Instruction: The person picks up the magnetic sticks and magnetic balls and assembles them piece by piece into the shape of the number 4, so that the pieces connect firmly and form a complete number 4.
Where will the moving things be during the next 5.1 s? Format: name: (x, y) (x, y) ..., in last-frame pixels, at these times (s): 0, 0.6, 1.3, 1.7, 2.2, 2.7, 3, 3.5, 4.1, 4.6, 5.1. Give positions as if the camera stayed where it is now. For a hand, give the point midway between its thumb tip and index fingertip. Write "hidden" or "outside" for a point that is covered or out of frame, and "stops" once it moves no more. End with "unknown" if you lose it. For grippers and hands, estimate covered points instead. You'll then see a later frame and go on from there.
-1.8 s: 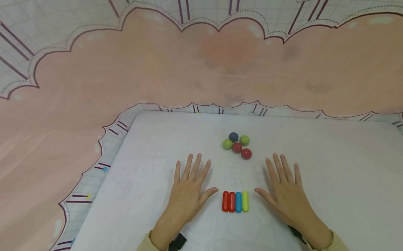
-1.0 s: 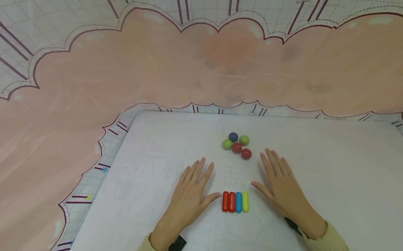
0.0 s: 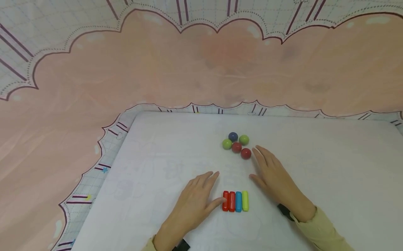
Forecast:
red magnetic stick: (226, 201) (226, 201) (226, 201) (226, 201) (226, 201) (225, 200) (225, 200) (223, 199) (222, 196) (220, 192) (220, 187)
left hand: (217, 186) (221, 191) (223, 197) (223, 199) (223, 201) (223, 202) (222, 200) (221, 199) (219, 197) (218, 192) (217, 187)
right hand: (247, 164) (245, 160) (242, 156) (241, 156) (241, 153) (241, 154) (242, 154) (242, 155) (244, 156) stops

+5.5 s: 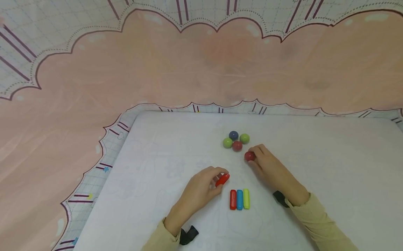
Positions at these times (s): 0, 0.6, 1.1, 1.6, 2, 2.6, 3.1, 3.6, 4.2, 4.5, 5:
red magnetic stick: (222, 181) (222, 175) (223, 171) (224, 169) (224, 169) (225, 169) (227, 169) (229, 169) stops
red magnetic ball: (249, 156) (248, 158) (247, 160) (246, 161) (243, 163) (240, 164) (240, 166) (242, 166) stops
left hand: (220, 180) (220, 176) (220, 172) (222, 170) (222, 170) (223, 170) (224, 170) stops
right hand: (245, 158) (244, 160) (243, 161) (241, 164) (238, 166) (235, 168) stops

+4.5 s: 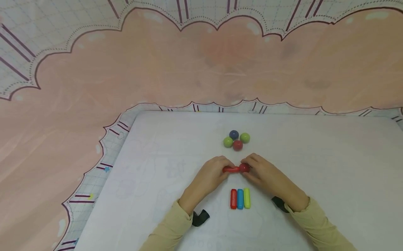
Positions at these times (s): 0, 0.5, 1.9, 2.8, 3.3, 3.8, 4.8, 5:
left hand: (227, 171) (227, 170) (222, 174) (221, 162) (221, 152) (221, 147) (226, 141) (227, 142)

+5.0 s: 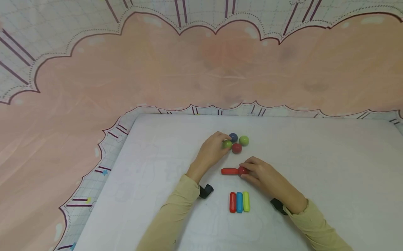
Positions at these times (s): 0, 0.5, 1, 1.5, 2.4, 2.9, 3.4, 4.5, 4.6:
green magnetic ball: (227, 145) (226, 146) (225, 146) (223, 147) (219, 154) (216, 160) (213, 165) (214, 170) (215, 170)
left hand: (226, 144) (225, 146) (224, 146) (222, 147) (218, 155) (215, 160) (212, 166) (213, 171) (214, 171)

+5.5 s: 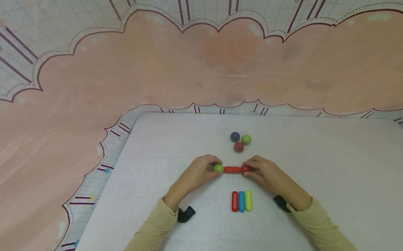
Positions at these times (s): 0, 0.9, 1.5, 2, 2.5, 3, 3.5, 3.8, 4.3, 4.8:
left hand: (218, 170) (214, 171) (221, 183) (228, 195) (232, 201) (232, 202) (232, 202) (231, 201) (231, 201) (228, 196)

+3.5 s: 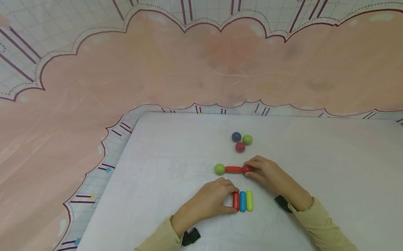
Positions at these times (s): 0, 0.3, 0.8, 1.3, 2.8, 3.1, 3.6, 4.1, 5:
red magnetic stick: (236, 202) (235, 201) (235, 201) (232, 196) (216, 171) (214, 167) (211, 161) (212, 157) (216, 155)
left hand: (233, 202) (233, 201) (232, 201) (230, 196) (214, 172) (212, 167) (209, 161) (209, 157) (213, 155)

